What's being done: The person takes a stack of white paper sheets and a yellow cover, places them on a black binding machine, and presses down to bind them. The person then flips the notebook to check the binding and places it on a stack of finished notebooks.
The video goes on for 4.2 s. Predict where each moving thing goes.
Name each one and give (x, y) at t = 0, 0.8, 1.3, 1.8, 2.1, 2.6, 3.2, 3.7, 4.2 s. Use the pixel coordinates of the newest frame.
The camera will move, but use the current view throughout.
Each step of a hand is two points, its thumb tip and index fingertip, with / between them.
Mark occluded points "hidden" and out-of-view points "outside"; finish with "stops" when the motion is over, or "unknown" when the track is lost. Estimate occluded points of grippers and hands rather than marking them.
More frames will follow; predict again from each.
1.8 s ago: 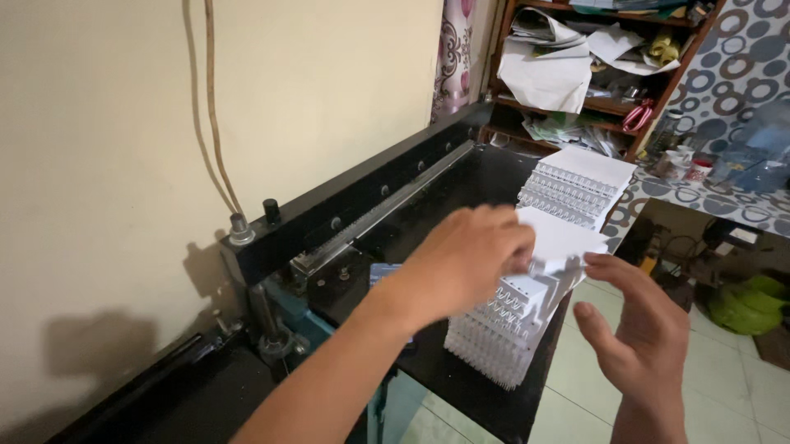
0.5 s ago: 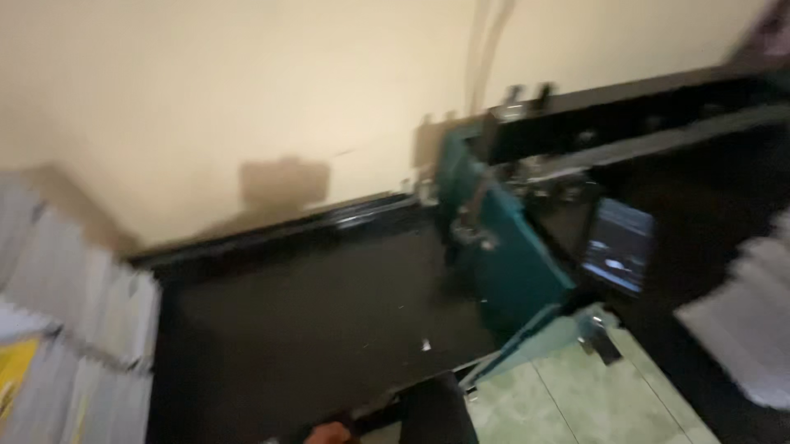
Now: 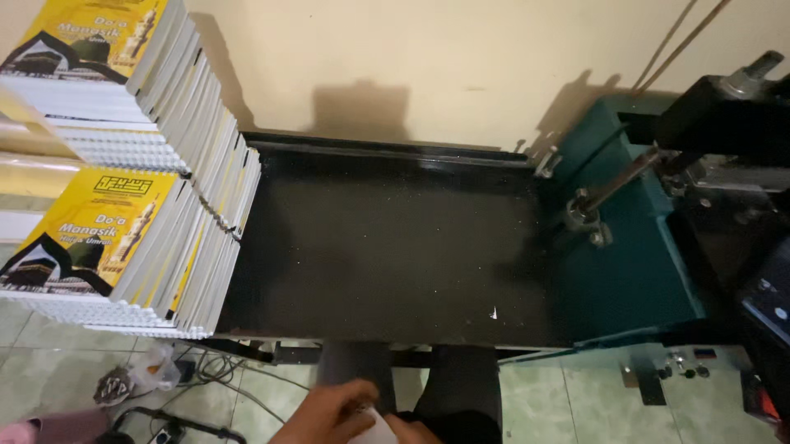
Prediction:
spiral notebook with yellow cover: (374, 432) (412, 379) (397, 265) (398, 207) (399, 199) (400, 200) (395, 209) (449, 272) (447, 283)
left hand: (368, 429)/(376, 408) (367, 341)/(350, 296) (386, 327)/(375, 277) (386, 249)/(385, 227) (387, 238)/(385, 218) (387, 239)/(386, 216) (387, 243)/(369, 210) (439, 332)/(459, 304) (434, 354)/(444, 307)
right hand: outside/(377, 429) (430, 409)/(432, 377) (412, 323)/(421, 280) (407, 255)/(413, 230) (409, 242)/(413, 218) (407, 244)/(415, 219) (405, 254)/(431, 220) (469, 272)/(468, 263) (470, 294)/(449, 274)

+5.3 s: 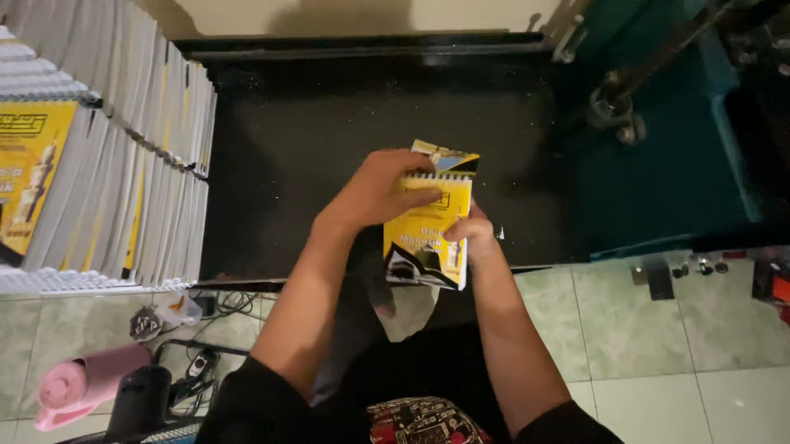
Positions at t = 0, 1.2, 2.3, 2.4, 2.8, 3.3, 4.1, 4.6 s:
spiral notebook with yellow cover: (428, 229) (378, 198) (367, 186) (339, 209) (135, 244) outside outside outside
left hand: (438, 202)/(435, 178) (369, 214)/(357, 190) (373, 249)/(340, 208) (370, 263)/(330, 232) (228, 332)/(124, 280) (59, 176)/outside (81, 177)/outside (94, 174)/outside
right hand: (440, 253)/(431, 218) (402, 210)/(407, 186) (390, 221)/(400, 209) (379, 244)/(387, 233) (390, 233)/(386, 213) (388, 230)/(389, 225) (387, 239)/(387, 231) (389, 235)/(389, 232)

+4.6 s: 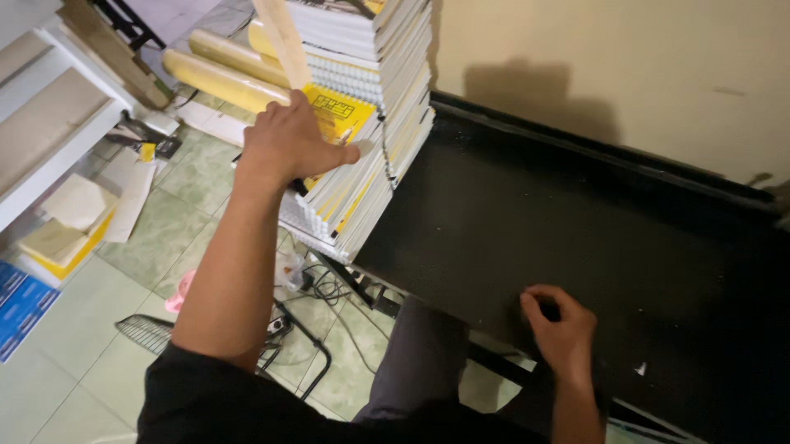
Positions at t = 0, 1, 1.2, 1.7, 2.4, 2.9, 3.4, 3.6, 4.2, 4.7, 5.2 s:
spiral notebook with yellow cover: (318, 133) hidden hidden hidden hidden hidden (299, 145) stops
spiral notebook with yellow cover: hidden hidden hidden hidden hidden (733, 413) (519, 326) (512, 322) (510, 324) (512, 320) (517, 315)
left hand: (369, 156)/(300, 104) outside unknown

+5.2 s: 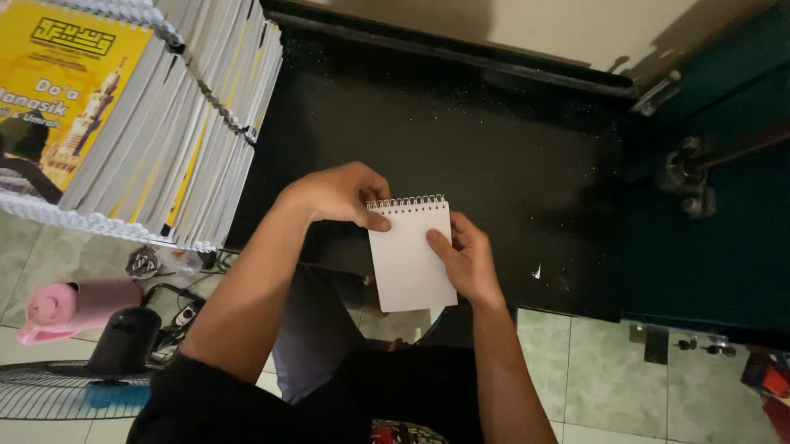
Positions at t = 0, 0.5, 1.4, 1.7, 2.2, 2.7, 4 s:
spiral notebook with yellow cover: (412, 254) (413, 245) (434, 190) (448, 135) (455, 116) (454, 116) (517, 208)
left hand: (391, 235)/(390, 218) (393, 207)/(391, 190) (416, 248)/(416, 211) (429, 191)/(431, 155) (438, 166)/(415, 97) (435, 171)/(391, 83) (464, 266)/(507, 241)
right hand: (431, 238)/(430, 228) (430, 238)/(438, 215) (445, 255)/(459, 212) (457, 196)/(466, 170) (461, 174)/(499, 135) (460, 175)/(539, 131) (498, 243)/(504, 186)

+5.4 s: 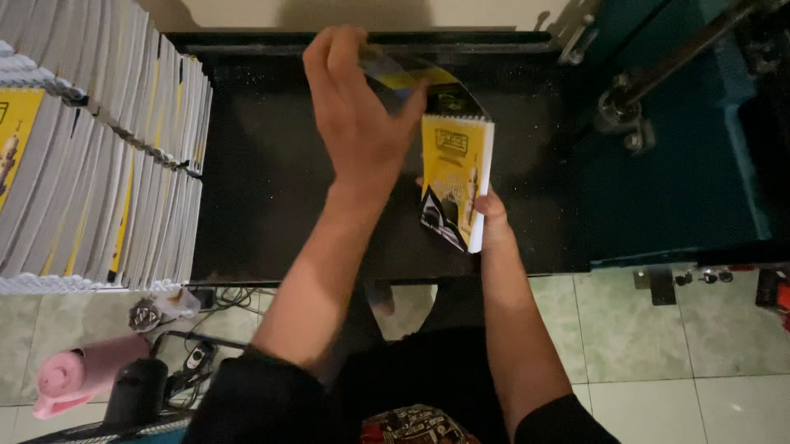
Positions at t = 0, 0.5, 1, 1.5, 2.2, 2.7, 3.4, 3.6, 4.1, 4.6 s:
spiral notebook with yellow cover: (454, 183) (455, 191) (428, 217) (407, 217) (410, 207) (397, 190) (4, 143) (25, 149) (16, 141) (15, 106)
left hand: (422, 85)/(364, 48) (449, 146)/(456, 132) (393, 192)/(392, 175) (378, 207)/(375, 187) (396, 215)/(387, 199) (390, 236)/(336, 187) (30, 212)/outside (38, 179)/outside (55, 161)/outside (130, 157)/outside
right hand: (475, 211)/(441, 160) (485, 222)/(434, 174) (464, 235)/(457, 218) (404, 222)/(418, 187) (410, 209)/(419, 193) (403, 223)/(411, 216) (395, 231)/(393, 218) (400, 231)/(399, 219) (400, 234)/(398, 221) (393, 234)/(390, 222)

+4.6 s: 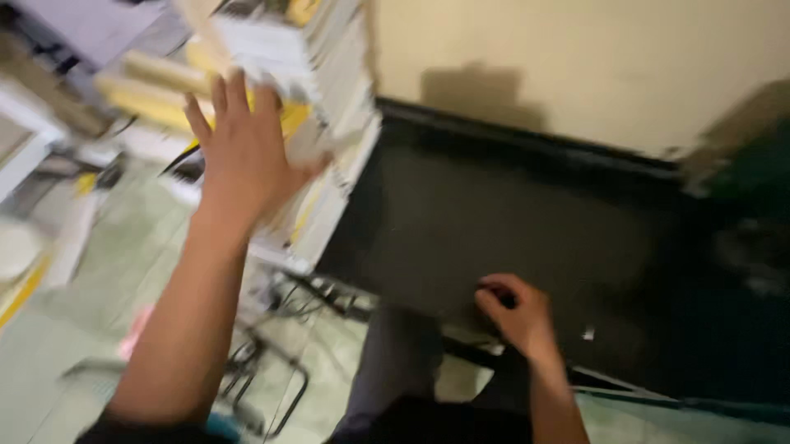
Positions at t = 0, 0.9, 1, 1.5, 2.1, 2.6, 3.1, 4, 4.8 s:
spiral notebook with white page outward: hidden hidden hidden hidden hidden (558, 379) (472, 322) (467, 310) (471, 305)
left hand: (334, 180)/(276, 115) outside unknown

